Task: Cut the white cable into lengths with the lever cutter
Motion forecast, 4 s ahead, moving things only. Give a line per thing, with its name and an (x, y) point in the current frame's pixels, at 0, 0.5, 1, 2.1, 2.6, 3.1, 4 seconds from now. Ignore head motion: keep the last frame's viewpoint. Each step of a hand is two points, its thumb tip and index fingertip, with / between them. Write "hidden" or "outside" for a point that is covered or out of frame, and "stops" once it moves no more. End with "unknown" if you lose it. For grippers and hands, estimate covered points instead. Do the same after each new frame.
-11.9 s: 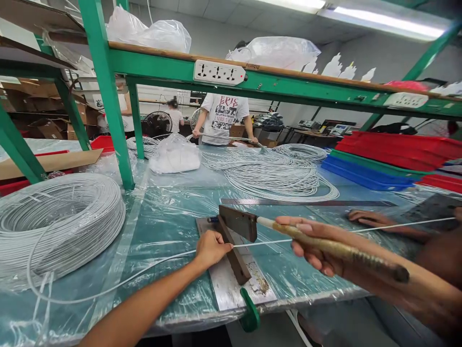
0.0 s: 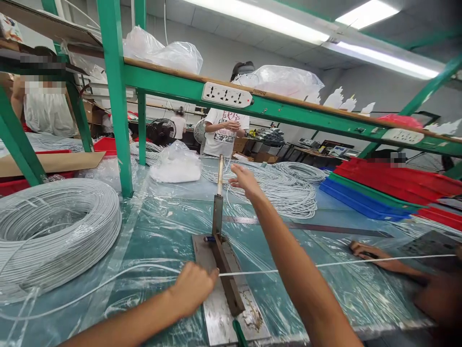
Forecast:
white cable: (206, 275) (204, 276) (210, 278) (212, 273) (211, 272) (193, 272) (186, 260)
cutter lever with wooden handle: (219, 189) (230, 190) (277, 257) (267, 295) (268, 299) (248, 255) (220, 191)
left hand: (209, 282)/(217, 275) (224, 281)/(217, 287) (220, 279)/(221, 288) (226, 273)/(217, 276) (227, 273)/(217, 276) (228, 268)/(216, 275) (195, 249)/(197, 272)
right hand: (230, 164)/(225, 167) (252, 161)/(226, 169) (293, 263)/(274, 237) (275, 333)/(277, 338) outside/(270, 341) unknown

